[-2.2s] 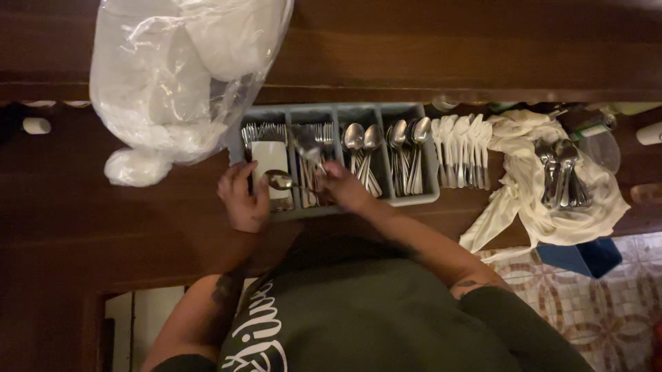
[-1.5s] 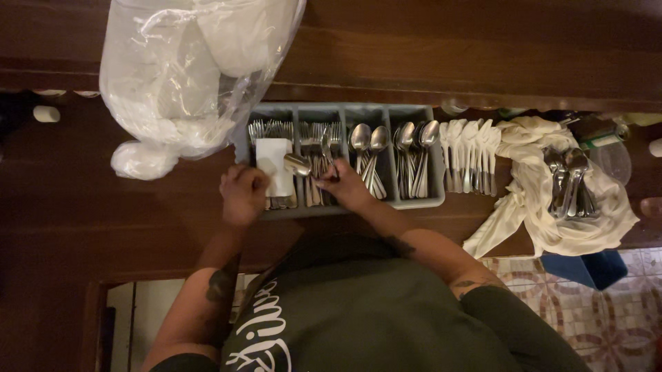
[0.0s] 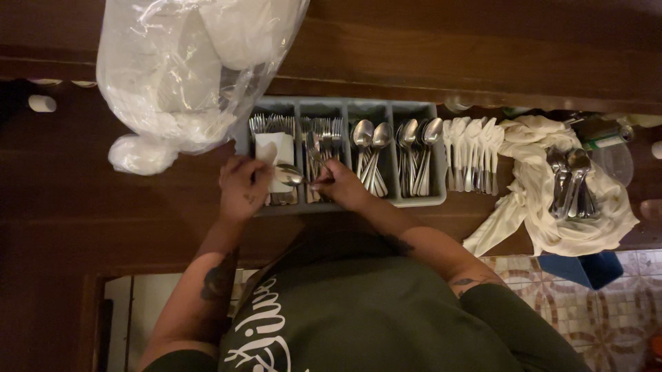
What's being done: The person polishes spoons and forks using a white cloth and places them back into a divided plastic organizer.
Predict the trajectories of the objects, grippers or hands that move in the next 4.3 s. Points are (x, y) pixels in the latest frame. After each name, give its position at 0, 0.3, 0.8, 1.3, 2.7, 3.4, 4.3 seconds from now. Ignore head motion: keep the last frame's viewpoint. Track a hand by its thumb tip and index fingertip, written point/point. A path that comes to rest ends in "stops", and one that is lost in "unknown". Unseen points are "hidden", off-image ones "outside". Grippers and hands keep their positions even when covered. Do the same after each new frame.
metal fork: (327, 155) (328, 155) (337, 168) (348, 185) hidden hidden hidden
white paper napkin: (271, 159) (271, 160) (305, 157) (322, 183) (333, 186) (322, 192) (320, 191)
metal spoon: (297, 178) (297, 177) (287, 168) stops
left hand: (269, 170)/(264, 166) (262, 168)/(260, 168) (314, 193)/(311, 187) (313, 183)/(294, 151) (232, 150)/(233, 134) (292, 189)/(285, 166) (306, 191)/(315, 178)
right hand: (313, 187)/(323, 178) (315, 187)/(326, 178) (311, 174)/(317, 167) (331, 178)/(330, 165) (337, 183)/(340, 175) (332, 191)/(328, 182) (333, 190)/(331, 185)

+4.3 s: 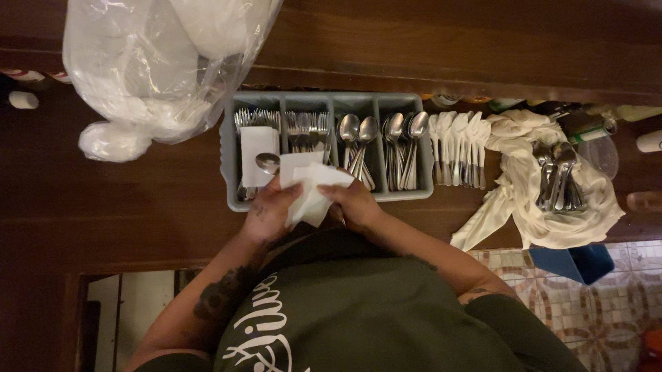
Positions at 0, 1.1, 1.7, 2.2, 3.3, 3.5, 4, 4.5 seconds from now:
metal fork: hidden (332, 173) (343, 169) (316, 194) (325, 201) stops
white paper napkin: (310, 188) (305, 191) (298, 187) (252, 170) (311, 178) (320, 175) (320, 190) (307, 205)
left hand: (296, 188)/(305, 175) (293, 182)/(304, 168) (275, 207)/(283, 177) (251, 166)/(258, 161) (319, 168)/(319, 123) (321, 172)/(314, 108) (322, 174)/(314, 106) (315, 174)/(309, 109)
right hand: (324, 187)/(322, 182) (321, 190)/(325, 183) (332, 179)/(337, 175) (323, 201)/(308, 194) (329, 176)/(341, 148) (341, 158)/(342, 135) (348, 176)/(343, 151) (341, 194)/(325, 175)

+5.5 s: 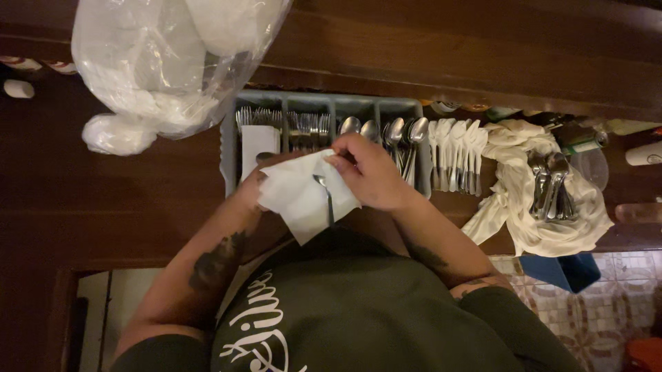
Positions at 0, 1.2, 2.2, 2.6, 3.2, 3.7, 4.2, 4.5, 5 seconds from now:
metal fork: (327, 192) (322, 206) (329, 195) (306, 169) (308, 163) (304, 164) (305, 164) stops
white paper napkin: (308, 193) (315, 185) (313, 174) (293, 154) (281, 154) (283, 150) (288, 154) (282, 152) (280, 146)
left hand: (307, 163)/(319, 165) (314, 167)/(313, 176) (309, 153)/(318, 158) (286, 136)/(301, 143) (271, 136)/(279, 134) (278, 137)/(285, 136) (286, 147)/(295, 134) (292, 151)/(296, 144) (300, 153)/(300, 151)
right hand: (330, 161)/(336, 151) (323, 189)/(326, 154) (316, 157)/(321, 155) (316, 186)/(300, 149) (323, 184)/(319, 164) (322, 176)/(324, 193) (326, 172)/(325, 184) (319, 183)/(326, 190) (320, 185)/(330, 194)

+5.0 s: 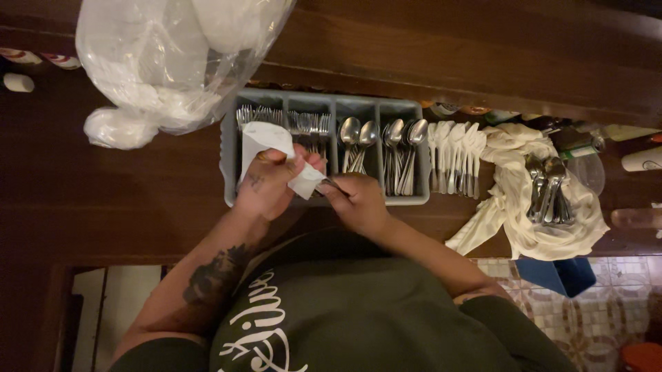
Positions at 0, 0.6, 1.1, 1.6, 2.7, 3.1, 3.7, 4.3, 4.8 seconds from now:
metal fork: (310, 172) (308, 175) (311, 176) (309, 170) (345, 187) (353, 193) (389, 188) (451, 241) (495, 238)
white paper napkin: (281, 153) (277, 150) (284, 150) (281, 144) (334, 162) (346, 161) (380, 159) (441, 207) (479, 208)
left hand: (302, 159)/(302, 158) (295, 159)/(296, 164) (301, 167)/(299, 167) (306, 162)/(308, 167) (343, 190)/(344, 195) (351, 195)/(353, 197) (381, 191)/(386, 205) (453, 237)/(465, 217) (484, 240)/(490, 239)
right hand: (322, 191)/(331, 200) (322, 196)/(327, 204) (333, 186)/(325, 200) (326, 195)/(327, 199) (354, 226)/(346, 240) (352, 232)/(345, 227) (384, 232)/(377, 235) (429, 264)/(423, 283) (479, 262)/(473, 277)

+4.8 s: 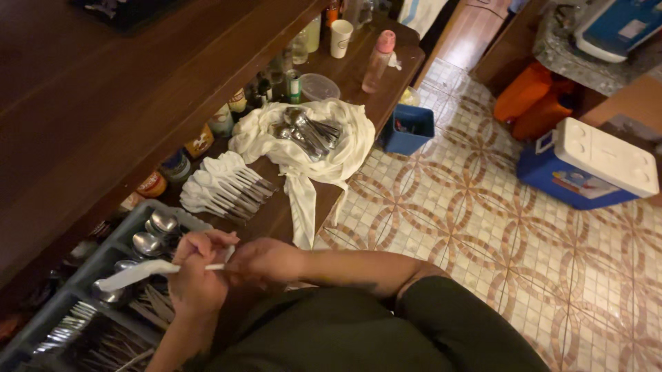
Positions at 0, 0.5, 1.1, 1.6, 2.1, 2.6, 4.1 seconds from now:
metal fork: (186, 269) (185, 274) (245, 180) (238, 175) (230, 182) stops
white paper napkin: (143, 272) (145, 281) (230, 166) (224, 163) (214, 172) stops
left hand: (219, 252)/(212, 253) (207, 257)/(210, 254) (161, 322)/(167, 312) outside outside outside (58, 324)/(55, 312)
right hand: (234, 269)/(245, 281) (221, 277)/(220, 279) (255, 204)/(251, 198) (236, 198)/(238, 190) (171, 267)/(171, 259) (135, 279)/(137, 275) (145, 334)/(124, 321)

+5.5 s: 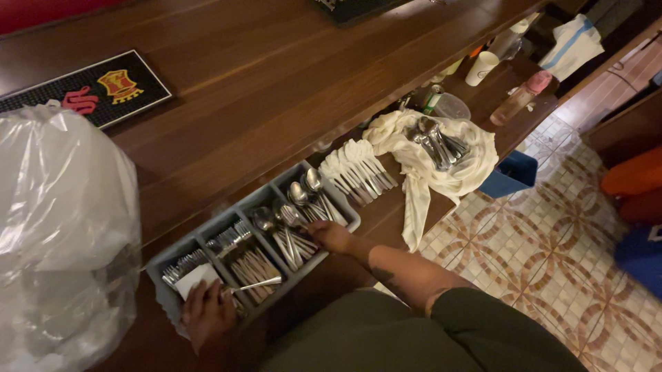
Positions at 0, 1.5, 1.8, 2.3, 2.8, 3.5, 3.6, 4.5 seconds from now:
metal fork: (299, 221) (300, 228) (299, 232) (295, 232) (295, 236) (294, 231) (296, 231) (296, 225)
left hand: (226, 294)/(216, 282) (233, 295)/(224, 284) (234, 294)/(228, 286) (233, 298)/(228, 289) (231, 295)/(219, 284) stops
right hand: (310, 231)/(304, 233) (311, 236)/(307, 239) (307, 236)/(308, 243) (309, 242)/(310, 246) (307, 244)/(304, 247) (307, 238)/(305, 244) (309, 241)/(306, 244) (304, 234)/(301, 239)

